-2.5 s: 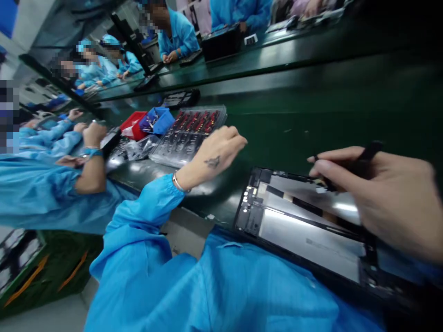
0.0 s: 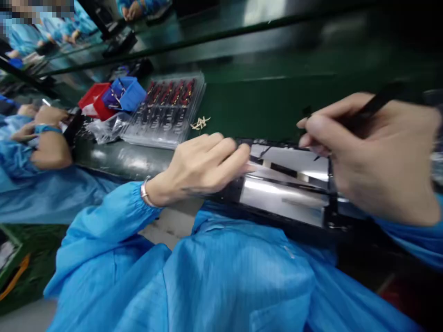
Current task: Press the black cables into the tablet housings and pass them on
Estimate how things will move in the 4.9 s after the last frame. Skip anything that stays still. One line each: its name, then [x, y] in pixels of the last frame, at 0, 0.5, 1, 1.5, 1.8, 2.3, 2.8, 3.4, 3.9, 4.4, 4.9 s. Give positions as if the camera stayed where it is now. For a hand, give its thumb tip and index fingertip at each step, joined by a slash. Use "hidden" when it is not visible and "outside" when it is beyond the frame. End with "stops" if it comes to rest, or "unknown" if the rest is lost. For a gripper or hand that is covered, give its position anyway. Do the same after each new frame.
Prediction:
black tablet housing with silver interior: [287, 189] [287, 189] [287, 189] [287, 189] [287, 189] [287, 189] [287, 189] [287, 189] [287, 189] [291, 187] [298, 175]
black tweezers: [367, 109] [360, 105] [375, 130] [367, 155] [364, 154] [361, 155] [373, 148] [356, 154] [351, 156] [317, 231] [334, 203]
short black flex cable: [308, 125] [293, 95] [303, 123] [308, 155] [307, 156] [308, 157] [316, 155] [312, 155] [314, 156] [321, 149] [331, 139]
left hand: [250, 171]/[240, 161] [311, 102]/[284, 124] [282, 132]/[284, 126] [280, 141]/[279, 145] [283, 152]/[286, 149] [282, 158]/[283, 157] [286, 159]/[295, 155] [283, 155]/[297, 152] [286, 158]/[302, 152] [310, 147]/[317, 148] [321, 130]/[323, 134]
right hand: [313, 116]/[307, 130] [309, 109]/[300, 123] [324, 129]/[325, 138] [332, 155]/[330, 164] [334, 154]/[330, 163] [335, 155]/[328, 163] [330, 150]/[338, 165] [331, 156]/[342, 168] [331, 154]/[341, 165] [399, 261]/[267, 208] [298, 213]/[303, 186]

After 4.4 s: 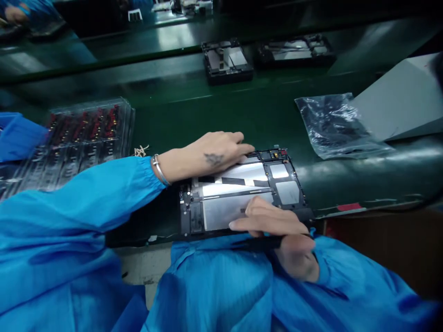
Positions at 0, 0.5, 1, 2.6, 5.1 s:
black tablet housing with silver interior: [242, 194] [243, 187] [366, 120] [233, 167] [228, 50]
black tweezers: [267, 243] [269, 215] [404, 219] [347, 182] [244, 169]
left hand: [244, 155]/[250, 153] [245, 146]/[248, 146] [238, 108]/[230, 132] [232, 129]/[226, 118] unknown
right hand: [317, 254]/[227, 231] [251, 226]/[241, 217] [334, 176]/[345, 162] [269, 216]/[271, 188] [242, 182]/[234, 179]

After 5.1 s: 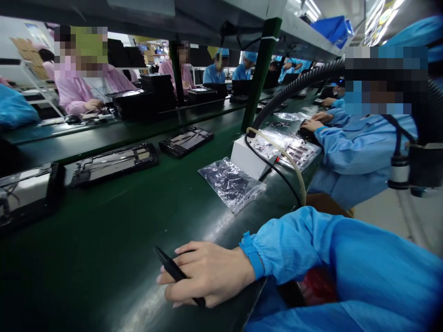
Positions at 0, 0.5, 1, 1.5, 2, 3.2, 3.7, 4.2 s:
black tablet housing with silver interior: [24, 196] [78, 258] [137, 327] outside stops
black tweezers: [177, 275] [184, 267] [306, 196] [284, 189] [269, 189] outside [412, 204] [196, 239]
right hand: [177, 306]/[172, 298] [170, 286]/[150, 269] [282, 185]/[275, 184] [271, 193]/[268, 192] [259, 192]/[255, 189] outside/[424, 211] [420, 207]/[420, 213] [157, 268]/[160, 257]

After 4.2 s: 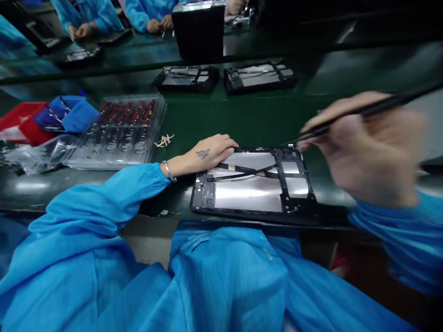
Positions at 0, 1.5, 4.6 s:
black tweezers: [367, 111] [275, 131] hidden
left hand: [234, 151]/[238, 149] [233, 155]/[238, 157] [155, 79]/[165, 85]
right hand: [300, 121]/[293, 124] [257, 139]/[256, 144] unknown

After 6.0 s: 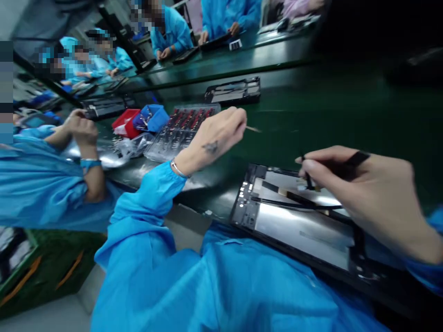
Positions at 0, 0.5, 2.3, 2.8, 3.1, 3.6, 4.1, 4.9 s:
black tweezers: [350, 163] hidden hidden hidden hidden [398, 169] [360, 174] [386, 195]
short black flex cable: [306, 172] hidden hidden hidden hidden [319, 161] [298, 137] [320, 192]
left hand: [241, 128]/[241, 133] [230, 143]/[238, 139] [206, 146]/[206, 151] [197, 215]/[201, 213] [199, 222]/[203, 216] [308, 161]/[277, 176] [315, 150]/[307, 156] [278, 171]/[278, 172]

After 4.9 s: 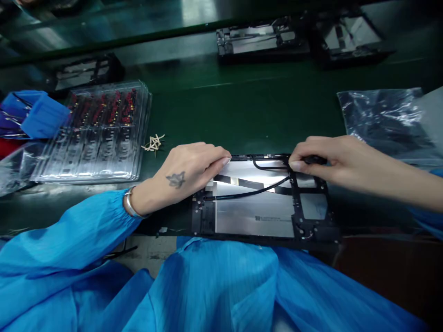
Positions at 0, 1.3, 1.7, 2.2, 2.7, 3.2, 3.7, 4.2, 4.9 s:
black tablet housing with silver interior: [263, 200] [263, 200] [263, 200] [263, 200] [255, 197] [258, 189] hidden [368, 128] [309, 151]
black tweezers: [313, 160] [316, 154] [309, 158] [305, 161] [310, 275] [312, 246] outside outside [396, 170]
short black flex cable: [267, 169] [270, 164] [269, 166] [271, 166] [277, 167] [279, 163] hidden hidden hidden
left hand: [225, 161]/[227, 161] [242, 172]/[249, 166] [241, 169]/[254, 163] [245, 169]/[259, 164] [266, 156]/[277, 154] [281, 149]/[270, 147] [297, 83]/[265, 108] [291, 103]/[239, 143] [253, 118]/[236, 140]
right hand: [291, 164]/[290, 168] [287, 161]/[293, 168] [287, 161]/[290, 165] [287, 162]/[290, 166] [424, 316]/[270, 242] [275, 242]/[279, 234] [386, 187]/[426, 162] [402, 155]/[418, 144] [351, 146]/[344, 128]

